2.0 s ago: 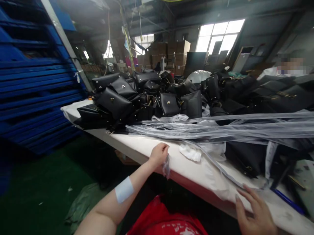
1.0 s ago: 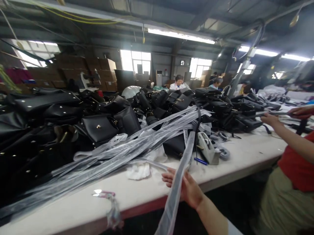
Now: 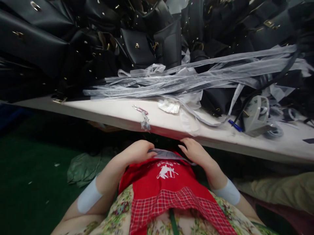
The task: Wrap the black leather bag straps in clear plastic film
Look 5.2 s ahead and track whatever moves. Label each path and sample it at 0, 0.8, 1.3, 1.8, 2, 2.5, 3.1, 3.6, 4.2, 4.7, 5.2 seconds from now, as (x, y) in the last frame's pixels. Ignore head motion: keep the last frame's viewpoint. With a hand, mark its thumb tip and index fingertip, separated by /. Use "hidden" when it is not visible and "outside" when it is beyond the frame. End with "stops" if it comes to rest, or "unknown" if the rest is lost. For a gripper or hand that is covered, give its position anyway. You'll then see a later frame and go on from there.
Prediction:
black leather strap in clear plastic sleeve: (168, 155) (160, 156) (160, 149) (152, 126) (149, 120) (163, 129) (170, 123) (183, 148) (185, 166) (182, 168) (182, 168)
left hand: (158, 156)/(153, 159) (137, 161)/(128, 166) (140, 162)/(136, 169) (120, 113)/(117, 119) (126, 95)/(132, 94) (128, 143)/(128, 152) (155, 133)/(158, 143) (181, 150)/(176, 158) (178, 165)/(172, 173) (179, 167)/(170, 174) (181, 168)/(172, 174)
right hand: (177, 149)/(176, 146) (186, 152)/(185, 151) (179, 143)/(174, 142) (169, 142)/(166, 142) (156, 144)/(151, 150) (183, 135)/(177, 137) (170, 144)/(166, 145) (177, 157)/(175, 156) (194, 163)/(186, 161) (192, 162)/(189, 164) (202, 151)/(198, 152)

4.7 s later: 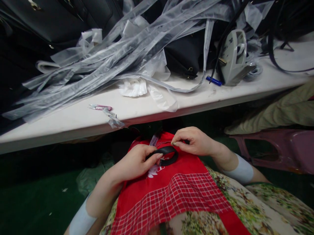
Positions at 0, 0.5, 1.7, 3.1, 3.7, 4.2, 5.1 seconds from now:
black leather strap in clear plastic sleeve: (167, 154) (167, 154) (165, 139) (153, 162) (161, 162) stops
pink thread snips with cloth tie: (101, 108) (101, 108) (101, 108) (168, 145) (170, 155) stops
blue pen: (214, 81) (214, 81) (210, 85) (207, 87) stops
left hand: (162, 156)/(157, 165) (166, 156)/(159, 164) (161, 140)/(156, 151) (148, 163)/(147, 173) (157, 165)/(154, 175) stops
right hand: (174, 144)/(172, 147) (182, 129)/(179, 130) (210, 83)/(211, 82) (169, 144)/(167, 150) (171, 156)/(170, 160) stops

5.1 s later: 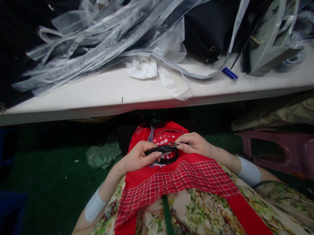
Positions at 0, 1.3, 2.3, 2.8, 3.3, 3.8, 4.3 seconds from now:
black leather strap in clear plastic sleeve: (166, 151) (165, 138) (167, 142) (172, 150) (174, 149) (170, 137) (175, 127)
pink thread snips with cloth tie: (175, 144) (176, 130) (177, 133) (171, 123) (183, 120) (184, 127) (195, 109)
left hand: (162, 154)/(159, 162) (166, 142)/(163, 149) (168, 142)/(166, 139) (172, 149)/(168, 147) (172, 148)/(167, 150) (154, 126)/(161, 137) (164, 136)/(161, 140)
right hand: (177, 148)/(176, 151) (176, 134)/(176, 129) (171, 135)/(175, 139) (166, 127)/(169, 131) (186, 121)/(183, 125) (176, 124)/(177, 127) (188, 116)/(182, 116)

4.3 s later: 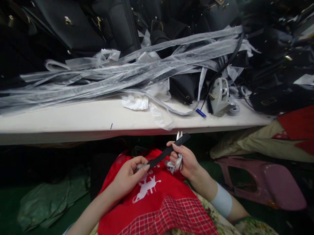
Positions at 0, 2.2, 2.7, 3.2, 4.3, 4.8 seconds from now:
black leather strap in clear plastic sleeve: (162, 156) hidden hidden hidden (138, 174) (138, 159)
pink thread snips with cloth tie: (179, 140) (260, 89) (229, 79) hidden hidden hidden
right hand: (173, 145)/(168, 145) (251, 91)/(251, 89) (226, 76)/(228, 77) (229, 72)/(225, 73) (145, 152)/(139, 151) (156, 135)/(149, 132)

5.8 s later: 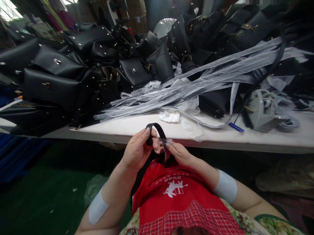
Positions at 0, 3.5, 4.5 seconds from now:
black leather strap in clear plastic sleeve: (160, 133) (191, 156) (193, 149)
left hand: (152, 129)/(157, 135) (185, 153)/(181, 166) (192, 136)/(198, 153)
right hand: (165, 144)/(159, 147) (228, 162)/(223, 142) (188, 167)/(184, 164)

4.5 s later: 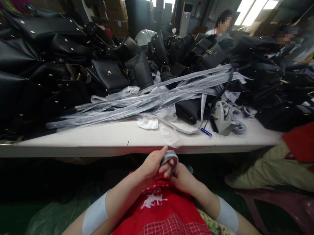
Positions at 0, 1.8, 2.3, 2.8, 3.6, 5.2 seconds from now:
black leather strap in clear plastic sleeve: (170, 158) (168, 159) (168, 164) (165, 160) (166, 185) (235, 126)
left hand: (167, 145)/(173, 162) (166, 144)/(169, 162) (163, 146)/(167, 161) (163, 147)/(164, 145) (164, 173)/(166, 172) unknown
right hand: (166, 177)/(161, 175) (178, 154)/(166, 158) (170, 162)/(166, 157) (166, 168)/(164, 158) (168, 191)/(165, 182) (241, 119)/(244, 119)

